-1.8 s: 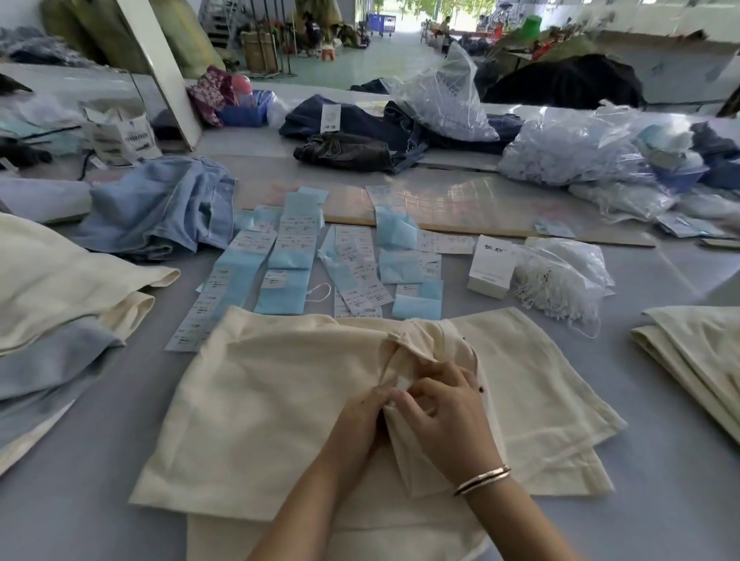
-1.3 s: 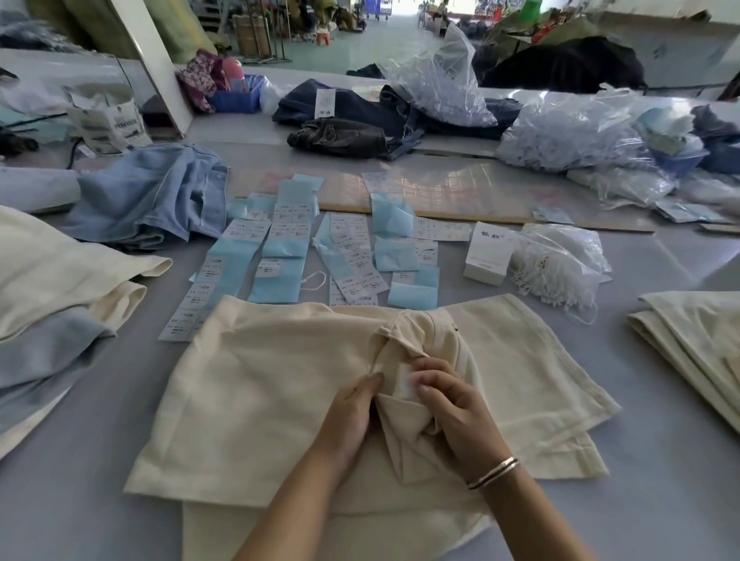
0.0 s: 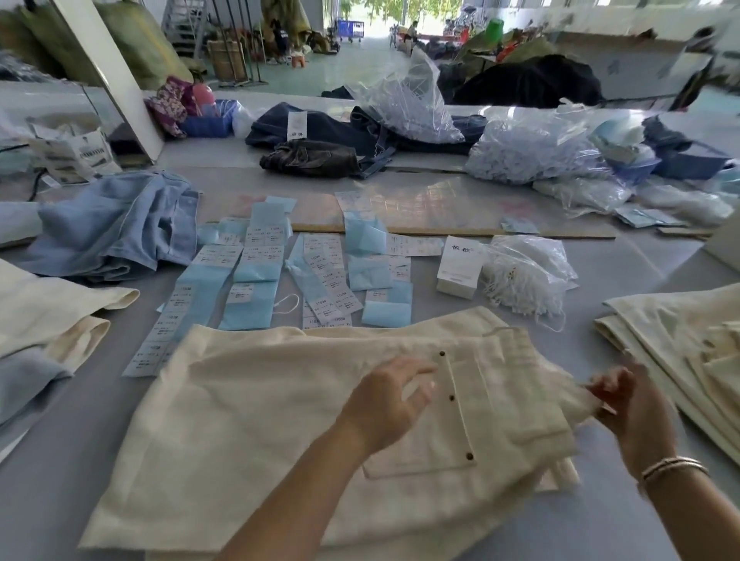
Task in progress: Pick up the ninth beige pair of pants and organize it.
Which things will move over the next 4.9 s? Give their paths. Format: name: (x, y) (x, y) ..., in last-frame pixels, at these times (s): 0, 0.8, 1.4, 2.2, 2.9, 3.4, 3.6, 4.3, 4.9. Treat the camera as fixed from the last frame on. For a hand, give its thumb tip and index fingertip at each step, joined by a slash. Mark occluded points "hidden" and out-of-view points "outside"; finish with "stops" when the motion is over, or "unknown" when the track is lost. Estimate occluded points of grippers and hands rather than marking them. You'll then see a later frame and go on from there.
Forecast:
beige pants: (341, 437) (340, 414) stops
white hang tag: (462, 261) (456, 255) (350, 297) (297, 331) (301, 333) stops
left hand: (430, 379)/(433, 358) (417, 421)/(409, 381) (347, 305)/(366, 313) (297, 310)/(309, 309) (299, 310)/(311, 294) (297, 311)/(311, 298) (298, 312)/(312, 303) (298, 314)/(306, 322) (301, 314)/(318, 304)
right hand: (622, 352)/(612, 377) (459, 268)/(465, 278) (373, 321)/(377, 327) (323, 293)/(323, 292) (323, 294)/(324, 295) (322, 294)/(322, 291) (322, 294)/(322, 293) (323, 295)/(323, 293) (322, 300)/(326, 295)

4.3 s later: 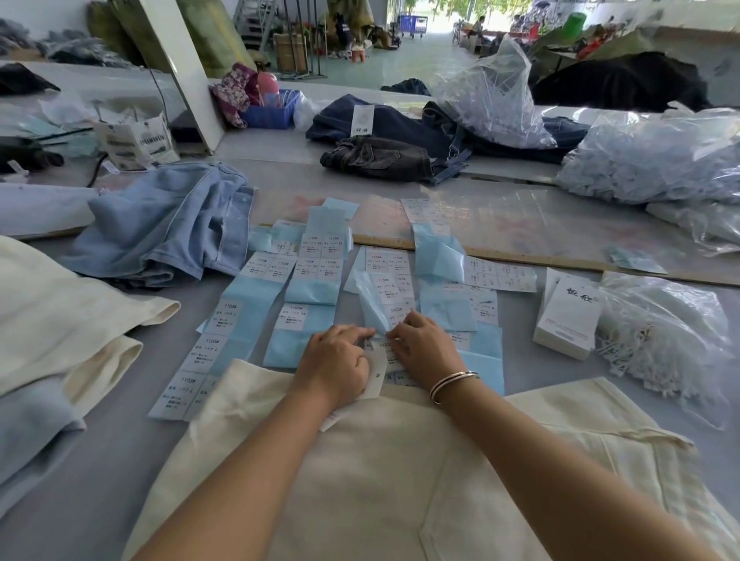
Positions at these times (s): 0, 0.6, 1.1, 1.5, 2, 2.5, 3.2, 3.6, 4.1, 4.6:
white hang tag: (364, 381) (366, 382) (366, 382) (367, 381) (410, 384) (454, 459) (460, 467) (494, 476) (505, 471) (511, 476)
small white sticker label: (397, 338) (395, 335) (393, 333) (418, 325) (525, 394) (466, 464) (464, 478) (495, 482) (509, 467) (511, 463)
left hand: (358, 355)/(366, 363) (363, 356)/(382, 340) (363, 356)/(382, 342) (364, 353)/(378, 346) (390, 353)/(413, 359) (433, 428)/(453, 427) (457, 434)/(467, 426) (513, 435)/(500, 421) (528, 444)/(492, 371) (536, 445)/(501, 400)
right hand: (391, 333)/(389, 328) (388, 338)/(392, 330) (393, 337)/(387, 331) (430, 319)/(433, 322) (531, 398)/(540, 370) (466, 435)/(489, 408) (456, 428)/(475, 450) (491, 495)/(498, 437) (615, 367)/(604, 359) (683, 314)/(690, 313)

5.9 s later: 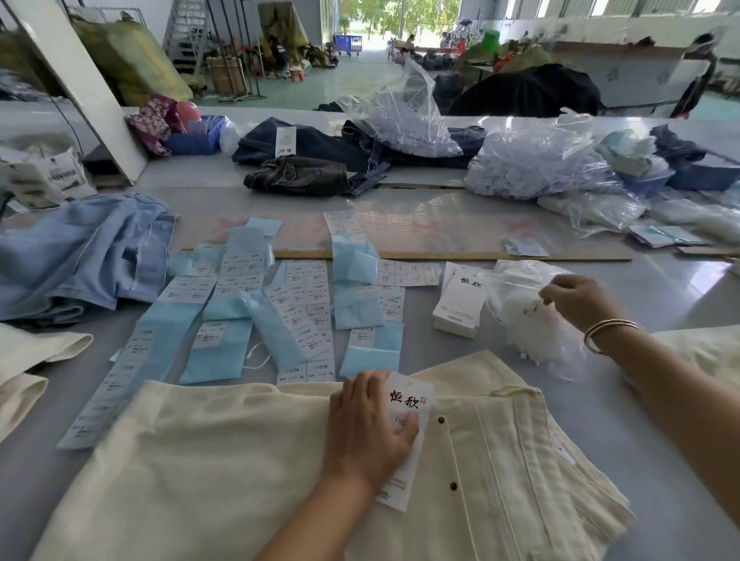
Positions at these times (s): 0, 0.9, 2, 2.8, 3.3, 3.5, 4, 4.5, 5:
white hang tag: (400, 443) (403, 446) (328, 455) (334, 443) (336, 443) (338, 443) (359, 447) (378, 461) (465, 467)
small white sticker label: (404, 431) hidden hidden hidden hidden hidden hidden (375, 467) (462, 469)
white string tag fastener: (533, 304) (522, 305) (431, 453) (379, 406) (380, 405) (381, 403) (377, 401) (408, 405) (504, 396)
left hand: (415, 414)/(392, 386) (416, 415)/(400, 393) (364, 421)/(373, 393) (354, 420)/(373, 411) (358, 422)/(374, 396) (362, 424)/(377, 401) (373, 402)/(373, 410) (404, 382)/(401, 391) (492, 379)/(487, 376)
right hand: (543, 293)/(543, 306) (526, 293)/(518, 300) (404, 397)/(393, 403) (377, 401)/(378, 411) (382, 401)/(382, 412) (380, 400)/(379, 410) (377, 404)/(379, 415) (431, 406)/(422, 392) (529, 413)/(528, 421)

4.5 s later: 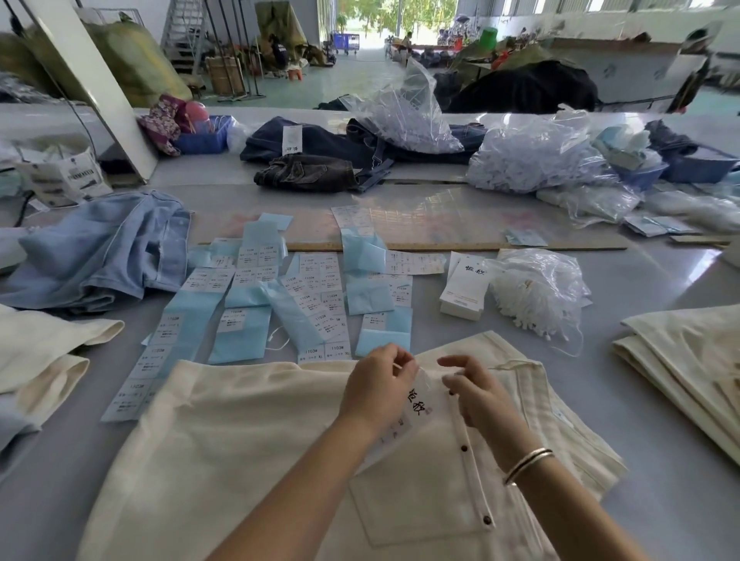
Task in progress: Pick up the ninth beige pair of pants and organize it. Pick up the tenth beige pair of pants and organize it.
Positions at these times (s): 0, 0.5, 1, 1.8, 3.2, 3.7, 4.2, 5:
white hang tag: (395, 426) (475, 433) (488, 431) (485, 435) (530, 422) (532, 425) (532, 424) (478, 444)
small white sticker label: (393, 431) (472, 435) (490, 431) (488, 436) (532, 419) (534, 423) (534, 422) (480, 441)
white string tag fastener: (421, 376) (508, 370) (514, 364) (515, 365) (513, 361) (511, 364) (509, 367) hidden
left hand: (417, 356)/(414, 364) (497, 354)/(492, 353) (509, 347)/(508, 353) (511, 354)/(512, 358) (501, 359)/(506, 366) (503, 362)/(506, 370) (505, 363)/(507, 376) (158, 450)/(101, 440)
right hand: (442, 378)/(434, 365) (531, 383)/(530, 389) (514, 366)/(511, 377) (513, 363)/(514, 371) (522, 353)/(519, 346) (516, 358)/(520, 357) (513, 354)/(509, 357) (470, 372)/(450, 368)

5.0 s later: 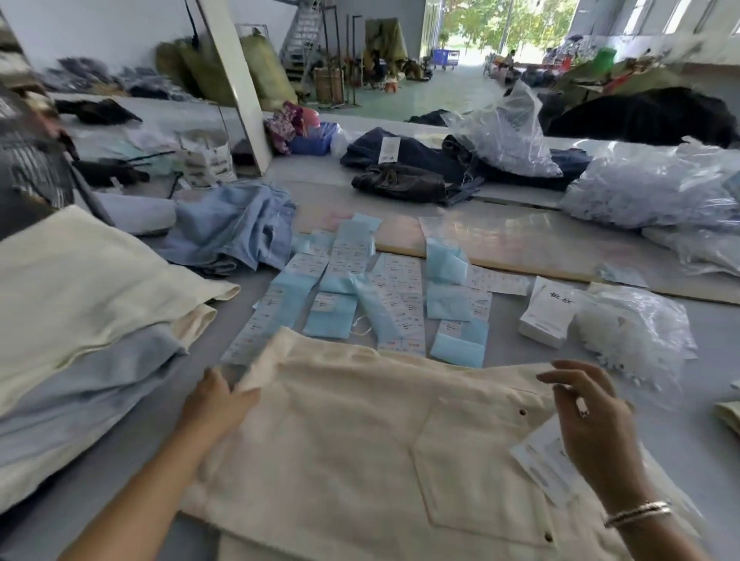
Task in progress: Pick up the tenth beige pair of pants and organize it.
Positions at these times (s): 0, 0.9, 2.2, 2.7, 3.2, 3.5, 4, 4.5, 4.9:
beige pants: (399, 457) hidden hidden hidden hidden outside stops
beige pants: (81, 295) hidden hidden (251, 243) (393, 393) (391, 435) (396, 442) (379, 438) (365, 432)

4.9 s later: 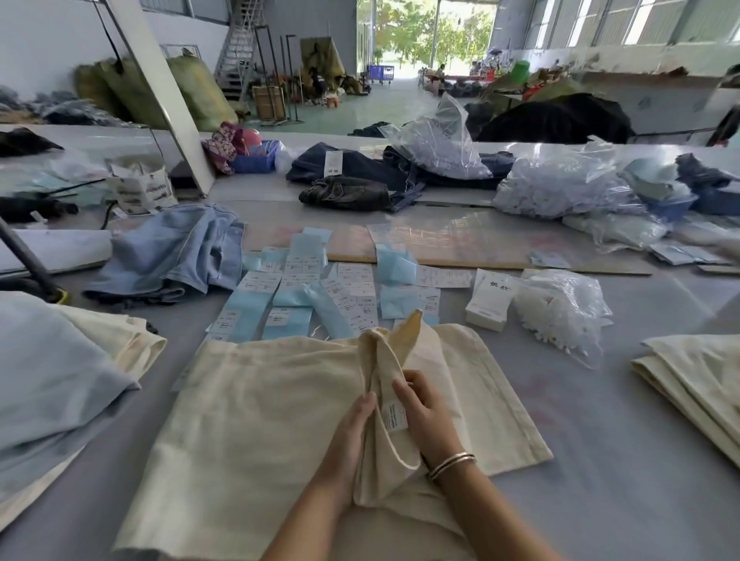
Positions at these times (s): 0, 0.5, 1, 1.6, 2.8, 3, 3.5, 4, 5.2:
beige pants: (330, 434) (329, 439) (329, 440) (337, 443) (367, 417) stops
left hand: (379, 394)/(397, 393) (392, 412)/(399, 398) (367, 424)/(402, 415) (423, 386)/(448, 375) (448, 470)/(451, 438) (450, 469)/(454, 437) (418, 402)/(433, 399) (409, 402)/(422, 411) (473, 273)/(481, 278)
right hand: (392, 382)/(387, 385) (392, 427)/(387, 374) (407, 423)/(400, 372) (508, 424)/(499, 364) (490, 308)/(489, 312) (488, 305)/(493, 310) (502, 281)/(505, 288) (501, 316)/(504, 316) (498, 216)/(491, 210)

